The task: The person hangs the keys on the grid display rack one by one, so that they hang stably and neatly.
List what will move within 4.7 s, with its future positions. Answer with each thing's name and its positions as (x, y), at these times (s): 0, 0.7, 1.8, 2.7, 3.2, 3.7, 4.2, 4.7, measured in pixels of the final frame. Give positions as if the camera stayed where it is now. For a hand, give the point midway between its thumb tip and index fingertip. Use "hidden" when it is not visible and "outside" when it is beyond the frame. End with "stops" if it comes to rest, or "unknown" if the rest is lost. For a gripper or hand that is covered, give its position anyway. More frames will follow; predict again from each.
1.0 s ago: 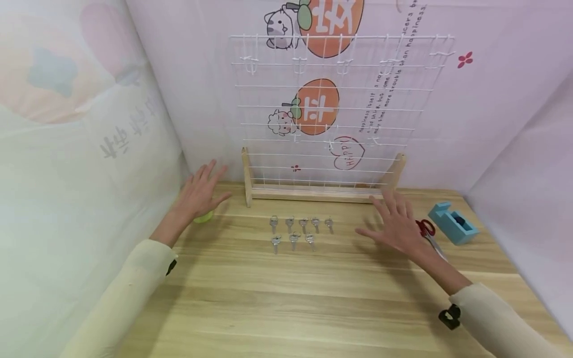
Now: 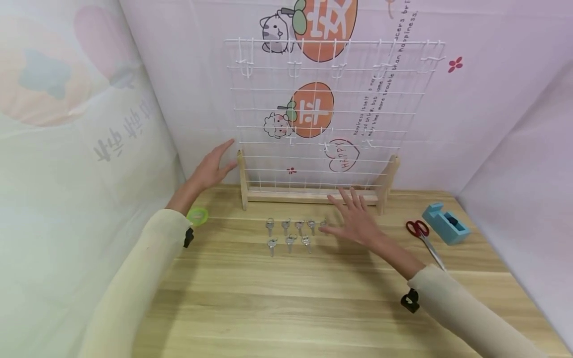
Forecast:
silver key with ring: (269, 227) (269, 227) (269, 227) (269, 228) (265, 219) (259, 195) (261, 153) (252, 126)
right hand: (331, 212) (296, 211) (276, 218) (274, 222) (271, 213) (268, 187) (266, 143) (260, 112)

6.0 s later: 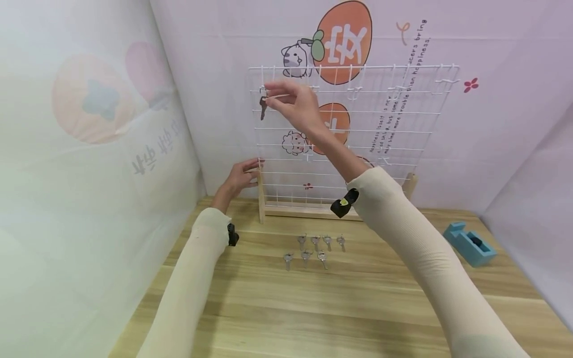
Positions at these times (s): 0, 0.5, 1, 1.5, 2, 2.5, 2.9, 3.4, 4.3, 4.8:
silver key with ring: (302, 242) (302, 242) (302, 242) (302, 242) (302, 242) (302, 242) (302, 242) (304, 236) (308, 187) (310, 146)
right hand: (272, 94) (288, 111) (300, 144) (311, 175) (318, 204) (316, 224) (309, 234) (309, 229) (315, 180) (317, 137)

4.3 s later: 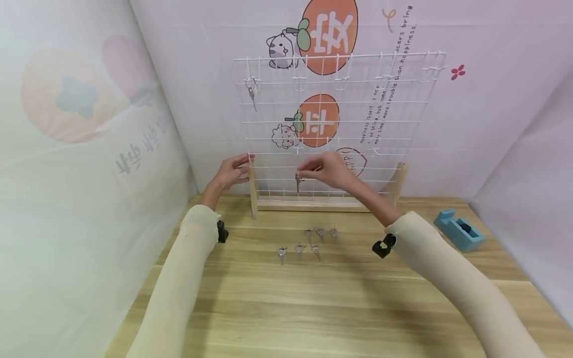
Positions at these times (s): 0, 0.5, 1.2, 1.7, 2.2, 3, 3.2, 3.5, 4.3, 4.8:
silver key with ring: (297, 181) (298, 139) (299, 93) stops
right hand: (305, 173) (305, 130) (307, 77) (308, 81) (316, 99) (323, 162) (322, 176) (323, 196) (320, 227) (316, 229)

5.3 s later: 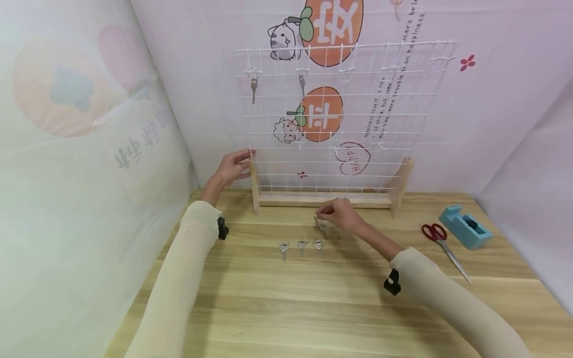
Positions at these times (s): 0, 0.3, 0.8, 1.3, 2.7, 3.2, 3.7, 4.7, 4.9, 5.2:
silver key with ring: (316, 222) (322, 213) (329, 179) (338, 128) (348, 82) stops
right hand: (323, 216) (329, 203) (337, 171) (348, 115) (362, 70) (364, 101) (351, 142) (333, 205) (332, 214) (331, 219)

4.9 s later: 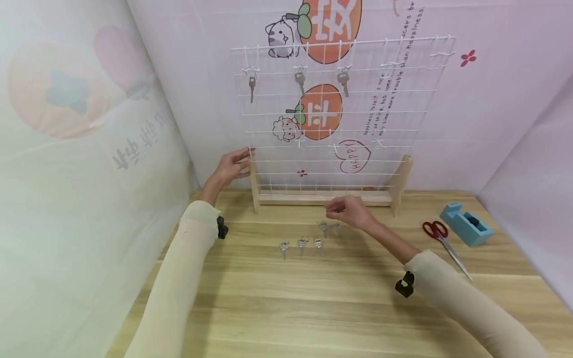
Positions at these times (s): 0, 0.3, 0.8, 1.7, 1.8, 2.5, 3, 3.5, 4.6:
silver key with ring: (323, 228) (323, 228) (322, 227) (328, 213) (331, 209) (357, 156) (386, 101) (402, 76) (389, 78)
right hand: (332, 212) (331, 217) (326, 222) (335, 204) (338, 199) (365, 147) (396, 87) (417, 57) (419, 78)

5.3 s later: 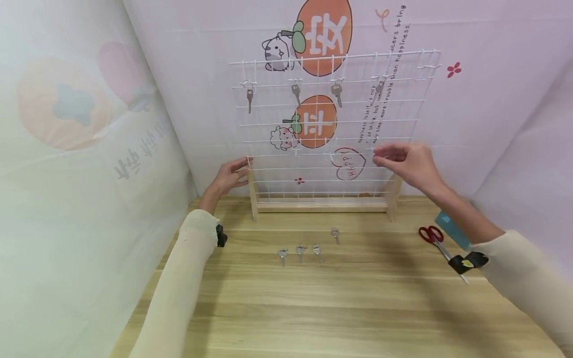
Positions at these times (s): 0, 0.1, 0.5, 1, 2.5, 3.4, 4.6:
silver key with ring: (335, 234) (335, 234) (335, 234) (335, 234) (340, 236) (370, 204) (437, 84)
right hand: (380, 157) (375, 165) (359, 192) (348, 217) (345, 229) (378, 199) (454, 71)

